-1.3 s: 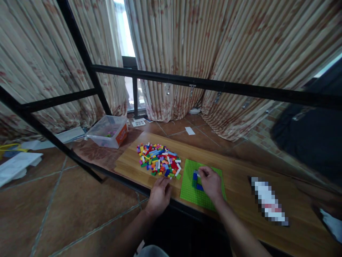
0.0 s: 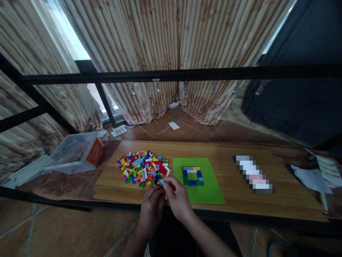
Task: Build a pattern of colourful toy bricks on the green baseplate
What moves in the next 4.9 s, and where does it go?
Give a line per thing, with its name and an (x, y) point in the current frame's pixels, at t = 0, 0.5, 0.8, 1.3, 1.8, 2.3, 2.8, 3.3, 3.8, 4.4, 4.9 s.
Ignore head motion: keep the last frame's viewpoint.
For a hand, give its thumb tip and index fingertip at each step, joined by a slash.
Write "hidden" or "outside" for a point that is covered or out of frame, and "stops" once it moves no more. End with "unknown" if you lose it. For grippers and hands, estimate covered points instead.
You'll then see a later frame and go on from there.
long light blue brick: (162, 181) (207, 198) (206, 187) (192, 179) (192, 180) (193, 179) (193, 180) (193, 180) (195, 181) hidden hidden
left hand: (162, 197)/(167, 192) (162, 195)/(166, 193) (162, 195)/(166, 192) (163, 194)/(166, 192) (162, 194)/(166, 191) (183, 192)/(185, 181) (190, 186)/(190, 176) (191, 186)/(191, 180) (188, 187)/(191, 179) (190, 188)/(194, 182) (198, 200)/(196, 184)
right hand: (163, 183)/(161, 182) (208, 199)/(205, 195) (210, 189)/(206, 188) (196, 178)/(194, 178) (195, 179)/(193, 179) (207, 175)/(203, 174) (198, 179)/(194, 179) (199, 180)/(196, 180) (201, 178)/(199, 179) (201, 179)/(199, 179) (220, 177)/(217, 176)

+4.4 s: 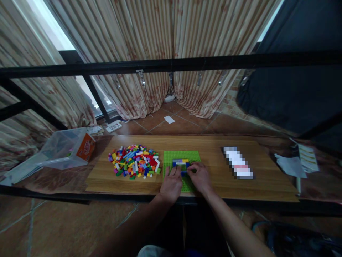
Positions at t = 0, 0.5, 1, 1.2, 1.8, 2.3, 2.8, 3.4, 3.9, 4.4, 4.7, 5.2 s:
left hand: (177, 179)/(182, 173) (184, 188)/(183, 174) (192, 191)/(187, 175) (192, 191)/(188, 175) (169, 189)/(168, 174) (143, 179)/(145, 172) (153, 173)/(154, 164) (155, 164)/(159, 162) (172, 162)/(174, 161) (183, 162)/(185, 161) (182, 163)/(185, 163) (184, 164)/(184, 163)
right hand: (188, 169)/(186, 170) (206, 167)/(204, 167) (206, 169)/(203, 169) (206, 169)/(203, 169) (206, 170)/(204, 169) (205, 171)/(204, 170) (206, 170)/(204, 170) (206, 169)/(203, 169) stops

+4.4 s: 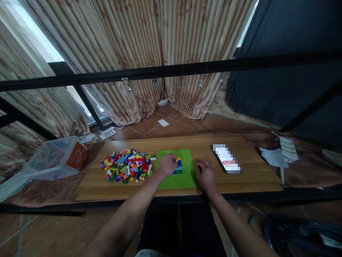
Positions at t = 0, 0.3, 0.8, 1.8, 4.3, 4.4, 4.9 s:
left hand: (175, 162)/(177, 162) (174, 164)/(177, 164) (176, 165)/(177, 163) (176, 164)/(175, 163) (177, 169)/(175, 167) (177, 169)/(175, 169) (175, 170)/(175, 171)

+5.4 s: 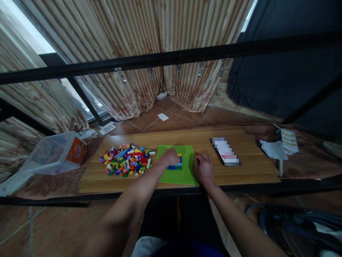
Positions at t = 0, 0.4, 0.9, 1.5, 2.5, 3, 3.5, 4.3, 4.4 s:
white brick: (152, 153) (152, 153) (152, 153) (152, 153) (144, 174) (156, 174) (172, 160) (174, 153) (174, 153)
right hand: (197, 160)/(194, 161) (194, 161)/(194, 158) (184, 172)/(186, 161) (160, 158)/(158, 156) (138, 175)/(140, 174) (152, 174)/(152, 173) (168, 159)/(169, 157) (173, 154)/(174, 155) (172, 154)/(173, 155)

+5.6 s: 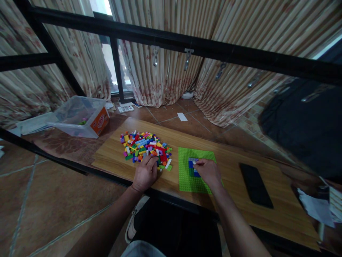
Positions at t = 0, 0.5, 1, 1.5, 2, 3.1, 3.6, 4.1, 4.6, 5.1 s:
left hand: (156, 163)/(160, 159) (156, 163)/(160, 159) (155, 163)/(159, 160) (155, 163)/(159, 159) (155, 163)/(159, 160) (155, 163)/(159, 160) (156, 163)/(159, 161) (156, 163)/(160, 162) (156, 163)/(161, 160) (185, 156)/(190, 152)
right hand: (195, 165)/(194, 165) (195, 166)/(194, 166) (195, 167)/(193, 166) (195, 166)/(194, 166) (195, 168)/(194, 166) (224, 180)/(221, 177) (226, 191)/(223, 187) (225, 191)/(223, 187) (223, 188)/(220, 176) (191, 171)/(195, 160)

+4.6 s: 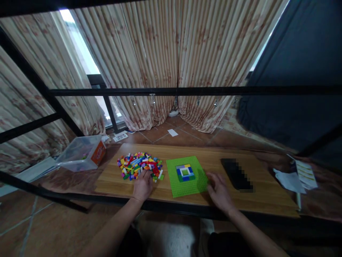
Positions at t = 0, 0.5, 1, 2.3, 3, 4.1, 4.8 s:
small orange brick: hidden hidden hidden hidden (171, 154) (182, 165) (182, 165)
green baseplate: (186, 176) (183, 170) stops
left hand: (150, 175)/(154, 172) (173, 164)/(176, 159) (175, 165)/(176, 162) (133, 149)/(132, 148) (156, 150)/(156, 150) (174, 161)/(176, 161) (174, 161)/(176, 162)
right hand: (209, 182)/(205, 173) (181, 175)/(183, 165) (188, 160)/(186, 160) (146, 174)/(144, 171) (170, 155)/(170, 153) (183, 166)/(180, 165) (182, 166)/(181, 165)

